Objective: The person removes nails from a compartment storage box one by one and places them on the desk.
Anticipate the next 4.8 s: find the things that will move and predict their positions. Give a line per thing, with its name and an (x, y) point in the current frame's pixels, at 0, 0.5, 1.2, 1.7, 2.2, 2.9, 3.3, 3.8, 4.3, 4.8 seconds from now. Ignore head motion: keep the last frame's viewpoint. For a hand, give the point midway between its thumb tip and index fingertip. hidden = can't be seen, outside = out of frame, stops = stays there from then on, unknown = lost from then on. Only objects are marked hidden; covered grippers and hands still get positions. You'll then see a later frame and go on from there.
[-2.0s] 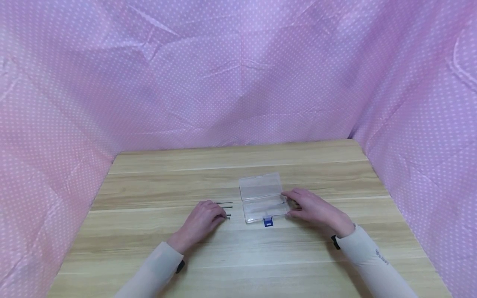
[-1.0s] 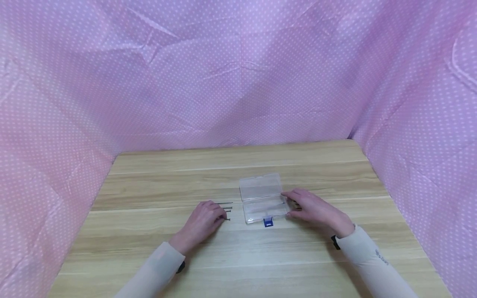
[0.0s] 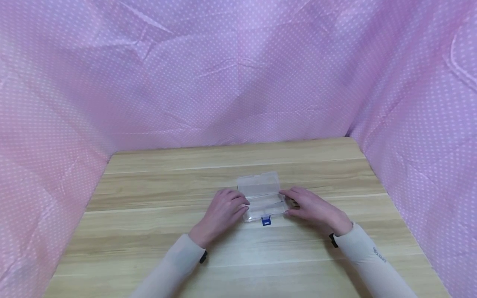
left hand: (247, 208) (263, 206) (272, 200) (275, 201) (275, 202) (273, 203) (272, 202) (275, 202) stops

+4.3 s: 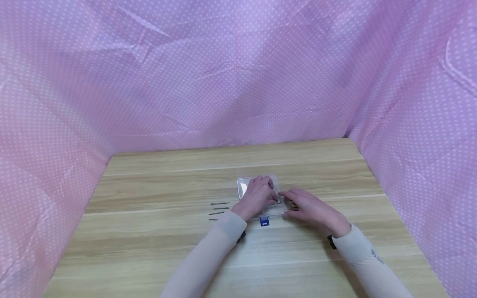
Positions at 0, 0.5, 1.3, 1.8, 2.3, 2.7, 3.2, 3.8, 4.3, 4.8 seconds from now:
left hand: (277, 203) (276, 203) (277, 204) (276, 203) (276, 203) (275, 202) (271, 205) (270, 202) (266, 205) (267, 205)

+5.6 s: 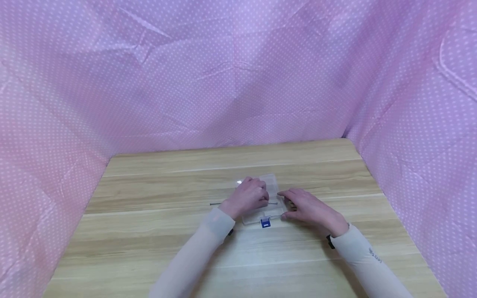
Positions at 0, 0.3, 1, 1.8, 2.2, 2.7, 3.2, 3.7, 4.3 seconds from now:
dark metal nail: (270, 203) (269, 204) (267, 204) (267, 203) (268, 206) (269, 199) (275, 189) (290, 184) (296, 186)
left hand: (267, 203) (260, 201) (247, 214) stops
right hand: (280, 207) (281, 208) (270, 204) (267, 208) (268, 207) (268, 202) (275, 191) (289, 186) (294, 188)

